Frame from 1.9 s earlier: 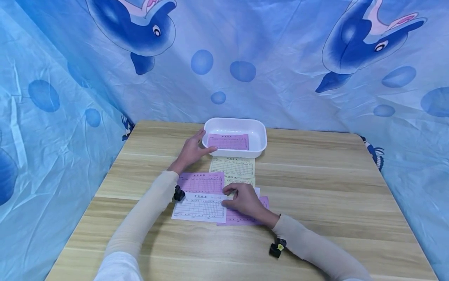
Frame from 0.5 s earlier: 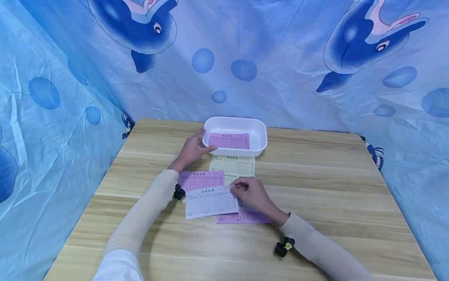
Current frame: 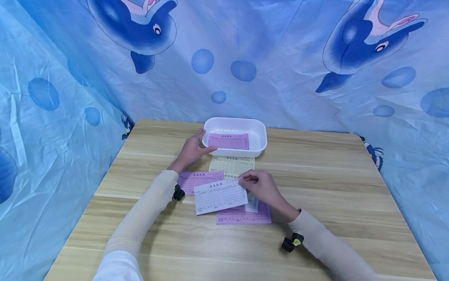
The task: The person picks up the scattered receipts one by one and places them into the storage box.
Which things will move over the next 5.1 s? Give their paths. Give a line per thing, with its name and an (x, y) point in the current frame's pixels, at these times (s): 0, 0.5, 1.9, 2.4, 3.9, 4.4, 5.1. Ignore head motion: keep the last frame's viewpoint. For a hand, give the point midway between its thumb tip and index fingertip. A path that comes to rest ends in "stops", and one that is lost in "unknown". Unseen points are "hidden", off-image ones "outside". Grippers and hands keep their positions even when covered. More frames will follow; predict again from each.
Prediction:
white receipt: (221, 196) (228, 182) (231, 131) (232, 129) (226, 139) (228, 142) (228, 142)
right hand: (235, 182) (245, 169) (250, 121) (248, 121) (240, 130) (240, 126) (237, 138)

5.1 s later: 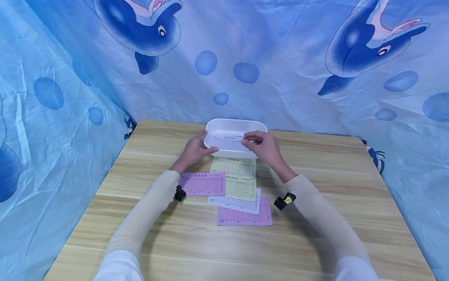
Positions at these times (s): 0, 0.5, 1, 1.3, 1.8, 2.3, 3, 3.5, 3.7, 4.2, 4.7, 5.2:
pink receipt: (202, 184) (202, 184) (202, 184) (202, 184) (202, 184) (202, 185) (204, 184) (207, 183) (211, 181) (220, 176) (226, 165) (229, 149)
right hand: (239, 139) (228, 161) (221, 170) (219, 172) (218, 175) (217, 179) (220, 177) (222, 172) (225, 170) (235, 165) (244, 155) (248, 140)

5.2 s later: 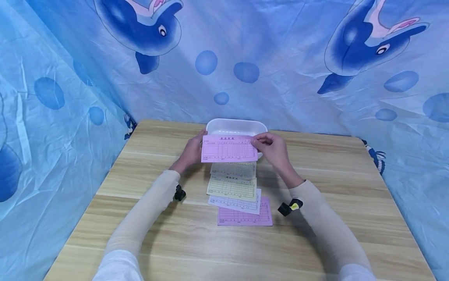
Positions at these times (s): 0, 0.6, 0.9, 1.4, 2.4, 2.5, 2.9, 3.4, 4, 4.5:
pink receipt: (229, 149) (233, 129) (235, 126) (235, 127) (230, 138) stops
right hand: (248, 140) (252, 122) (255, 119) (253, 121) (243, 129) (243, 130) (241, 131) (244, 126) (255, 131) (260, 149)

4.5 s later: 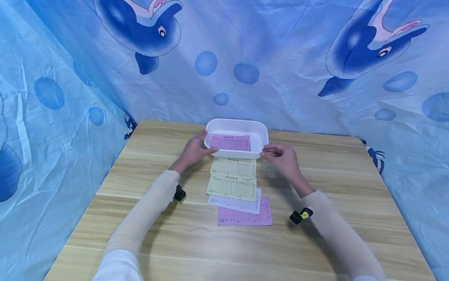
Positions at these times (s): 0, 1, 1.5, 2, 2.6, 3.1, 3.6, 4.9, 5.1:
pale yellow receipt: (233, 168) (233, 168) (233, 168) (232, 168) (232, 168) (234, 167) (237, 167) (239, 136) (239, 130)
right hand: (259, 151) (253, 165) (249, 165) (248, 166) (249, 166) (251, 163) (253, 161) (258, 129) (258, 125)

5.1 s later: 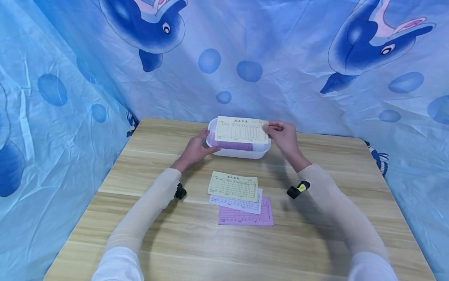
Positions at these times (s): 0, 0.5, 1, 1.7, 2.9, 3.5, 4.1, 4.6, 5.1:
pale yellow receipt: (242, 130) (239, 123) (236, 127) (232, 136) (233, 141) stops
right hand: (261, 125) (258, 119) (252, 122) (245, 127) (250, 126) (258, 150) (256, 174) (254, 181) (252, 182)

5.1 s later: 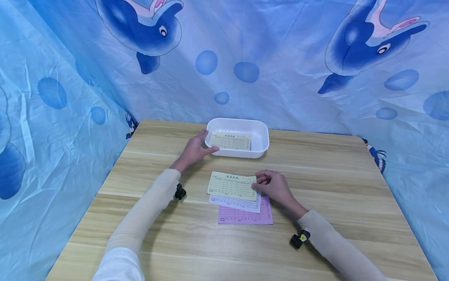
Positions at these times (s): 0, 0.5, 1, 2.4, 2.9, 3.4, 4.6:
pale yellow receipt: (232, 186) (233, 186) (236, 181) (242, 162) (243, 144) (242, 129) (234, 128)
right hand: (251, 182) (252, 182) (255, 178) (264, 155) (265, 137) (263, 123) (251, 121)

